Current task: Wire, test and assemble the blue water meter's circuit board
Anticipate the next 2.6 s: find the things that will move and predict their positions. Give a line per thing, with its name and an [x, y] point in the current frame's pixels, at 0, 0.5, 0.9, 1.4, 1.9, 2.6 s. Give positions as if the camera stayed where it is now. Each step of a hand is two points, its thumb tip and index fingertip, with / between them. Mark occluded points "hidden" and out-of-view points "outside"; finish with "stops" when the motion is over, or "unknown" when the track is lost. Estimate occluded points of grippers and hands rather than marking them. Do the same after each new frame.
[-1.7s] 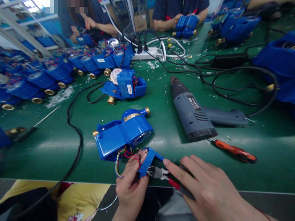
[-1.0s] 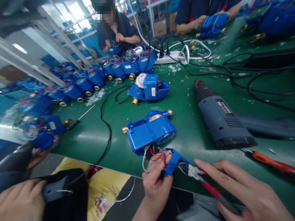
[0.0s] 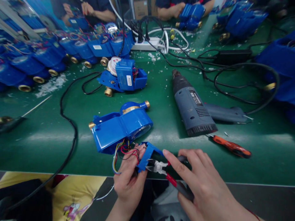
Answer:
red-handled cutting pliers: [166, 171] [166, 171] [166, 168] [169, 170] [176, 166] [165, 172]
right hand: [185, 185]/[165, 153] [184, 184]/[164, 153] [184, 175]/[163, 153] [185, 173]/[166, 157] [193, 171]/[170, 151] [182, 179]/[163, 158]

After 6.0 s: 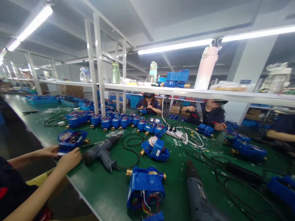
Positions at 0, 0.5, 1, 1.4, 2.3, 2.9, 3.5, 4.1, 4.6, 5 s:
blue cover with wired LCD circuit board: [154, 217] [154, 217] outside outside outside [138, 217] outside outside outside outside
left hand: [86, 156]/[84, 164] outside outside/[149, 214] [139, 217]/[142, 210] outside/[142, 216] outside/[141, 215] outside/[141, 219] outside outside outside

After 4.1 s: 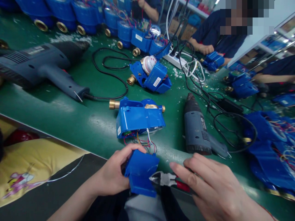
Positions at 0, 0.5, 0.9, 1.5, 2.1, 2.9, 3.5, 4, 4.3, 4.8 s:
red-handled cutting pliers: [176, 182] [175, 173] [173, 169] [173, 172] [179, 173] [172, 172] [169, 171] [184, 170] [171, 160] [177, 160]
blue cover with wired LCD circuit board: [142, 172] [140, 171] [139, 171] [139, 172] [142, 169] [139, 169] [136, 172] [136, 171] [137, 169] [134, 163]
left hand: [145, 184]/[144, 154] [144, 186]/[141, 152] [142, 188]/[141, 155] [143, 184]/[142, 156] [144, 180]/[146, 156] [145, 185]/[139, 151] [140, 188]/[136, 153] [140, 186]/[136, 151] [142, 188]/[138, 151] [129, 184]/[135, 144]
right hand: [195, 178]/[173, 165] [192, 178]/[171, 157] [186, 167]/[168, 157] [186, 168]/[170, 161] [188, 167]/[171, 159] [186, 183]/[170, 157] [182, 173]/[167, 160] [181, 177]/[175, 157] [162, 165]/[161, 159] [167, 163]/[162, 157]

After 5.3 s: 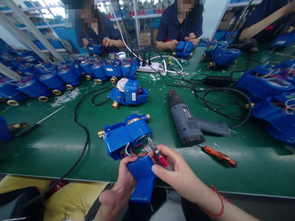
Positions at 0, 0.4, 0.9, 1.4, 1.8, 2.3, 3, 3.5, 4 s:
red-handled cutting pliers: [160, 157] [159, 150] [193, 171] [237, 168] [173, 169] [170, 166] [166, 166] [176, 165] [253, 140]
blue cover with wired LCD circuit board: [142, 176] [145, 172] [140, 168] [145, 170] [146, 173] [145, 173] [146, 175] [145, 174] [145, 184]
left hand: [134, 155]/[139, 155] [142, 170]/[140, 160] [133, 169]/[129, 171] [136, 174]/[136, 174] [136, 175]/[138, 174] [136, 174]/[138, 172] [140, 174]/[138, 169] [140, 172]/[137, 171] [130, 167]/[135, 165]
right hand: [151, 169]/[150, 161] [149, 154]/[151, 157] [186, 169]/[186, 171] [226, 171]/[221, 152] [180, 167]/[167, 153] [177, 165]/[167, 159] [162, 167]/[166, 170] [176, 170]/[172, 170] [242, 138]/[248, 140]

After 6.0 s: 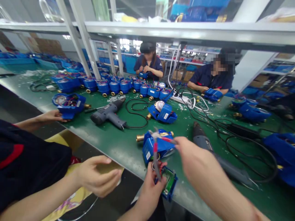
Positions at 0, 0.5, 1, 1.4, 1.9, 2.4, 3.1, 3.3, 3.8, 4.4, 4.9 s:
red-handled cutting pliers: [159, 144] [136, 138] [117, 132] hidden hidden hidden hidden hidden hidden hidden hidden
blue cover with wired LCD circuit board: [168, 182] [166, 195] [168, 186] [170, 180] [177, 178] [180, 178] [183, 167] [183, 167] [182, 169] [182, 163] [178, 165]
left hand: [160, 170]/[158, 163] [115, 150]/[114, 146] [165, 167]/[158, 153] [170, 175]/[161, 161] [155, 171]/[149, 168] [164, 172]/[164, 176] [166, 175]/[168, 177] [166, 178]/[168, 181] [166, 171]/[163, 169] [163, 172]/[161, 174] [162, 169]/[162, 174]

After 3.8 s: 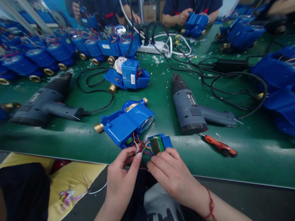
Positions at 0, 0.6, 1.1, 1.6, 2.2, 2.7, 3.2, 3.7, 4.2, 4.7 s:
blue cover with wired LCD circuit board: [159, 144] [159, 136] [156, 138] [158, 155] [160, 157] [160, 159] [152, 154] [154, 157] stops
blue water meter body with brass fittings: [127, 123] [127, 123] [127, 123] [127, 123] [127, 123] [127, 123] [128, 128] [132, 129] stops
left hand: [141, 153]/[139, 150] [137, 155]/[137, 157] [135, 153]/[139, 156] [133, 152]/[131, 143] [130, 160]/[132, 154] [137, 154]/[139, 150] [150, 168]/[151, 171] [149, 171]/[150, 182] [143, 155]/[151, 151] [142, 147]/[141, 155]
right hand: [153, 168]/[147, 167] [161, 153]/[158, 153] [163, 150]/[154, 136] [169, 140]/[165, 148] [160, 148]/[160, 146] [159, 146]/[158, 146] [146, 154]/[142, 149] [153, 136]/[153, 142] [156, 144]/[154, 152] [149, 156]/[153, 160]

